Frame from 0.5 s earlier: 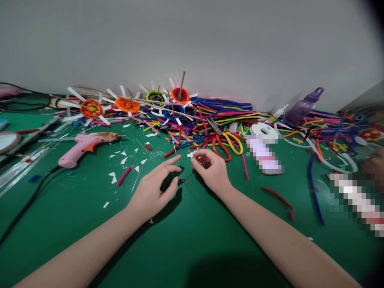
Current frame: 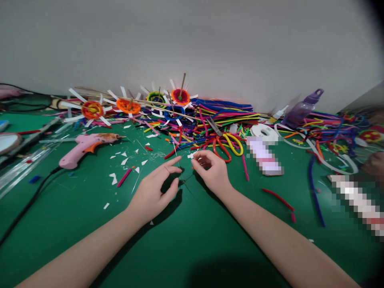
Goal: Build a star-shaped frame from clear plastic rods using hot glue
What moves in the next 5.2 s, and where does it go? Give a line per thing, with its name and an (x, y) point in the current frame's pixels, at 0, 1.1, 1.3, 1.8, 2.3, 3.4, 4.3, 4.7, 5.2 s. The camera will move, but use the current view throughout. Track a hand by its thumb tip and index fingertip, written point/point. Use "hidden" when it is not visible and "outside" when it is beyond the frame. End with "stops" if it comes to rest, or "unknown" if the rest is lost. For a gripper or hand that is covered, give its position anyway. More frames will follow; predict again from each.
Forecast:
right hand: (194, 161)/(194, 158) (194, 161)/(194, 157) (194, 161)/(194, 157) (194, 161)/(194, 157) (195, 158)/(194, 157) (195, 159)/(192, 159) (198, 156)/(192, 159) (195, 158)/(193, 160) (192, 162)/(193, 168)

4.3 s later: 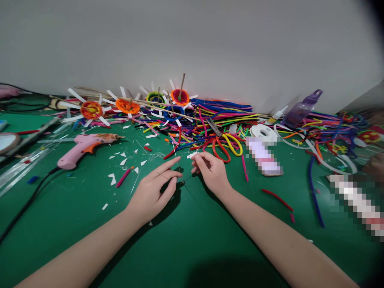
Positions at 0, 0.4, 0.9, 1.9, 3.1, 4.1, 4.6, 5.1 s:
right hand: (197, 156)/(192, 160) (195, 158)/(192, 160) (191, 162)/(192, 169) stops

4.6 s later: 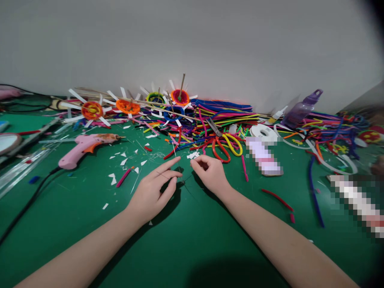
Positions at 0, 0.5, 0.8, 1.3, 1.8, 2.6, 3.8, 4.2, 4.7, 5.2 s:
right hand: (191, 162)/(192, 168) (192, 162)/(192, 168) (192, 162)/(192, 168) (192, 162)/(192, 167) (192, 161)/(198, 153) (191, 165)/(188, 164) (183, 172)/(175, 157) stops

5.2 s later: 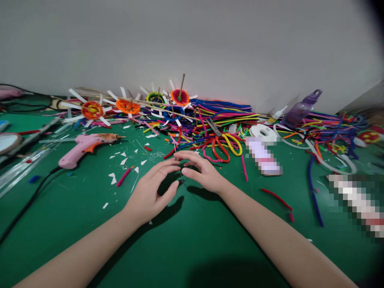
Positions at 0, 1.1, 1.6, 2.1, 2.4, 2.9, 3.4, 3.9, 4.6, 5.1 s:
pink hot glue gun: (84, 144) hidden (87, 141) (89, 137) stops

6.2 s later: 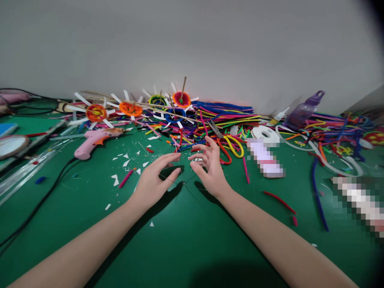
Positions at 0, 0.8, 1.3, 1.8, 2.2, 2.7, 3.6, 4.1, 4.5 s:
left hand: (179, 170)/(182, 156) (179, 171)/(182, 156) (179, 171)/(183, 156) (179, 171)/(183, 156) (178, 171)/(183, 158) (178, 171)/(183, 159) (163, 168)/(170, 164) (174, 187)/(173, 185) (175, 187)/(176, 185)
right hand: (192, 162)/(205, 139) (191, 161)/(190, 163) (191, 161)/(188, 166) (190, 161)/(189, 166) (190, 162)/(188, 165) (191, 160)/(188, 166) (191, 161)/(189, 167) (195, 160)/(192, 163) (195, 160)/(194, 164)

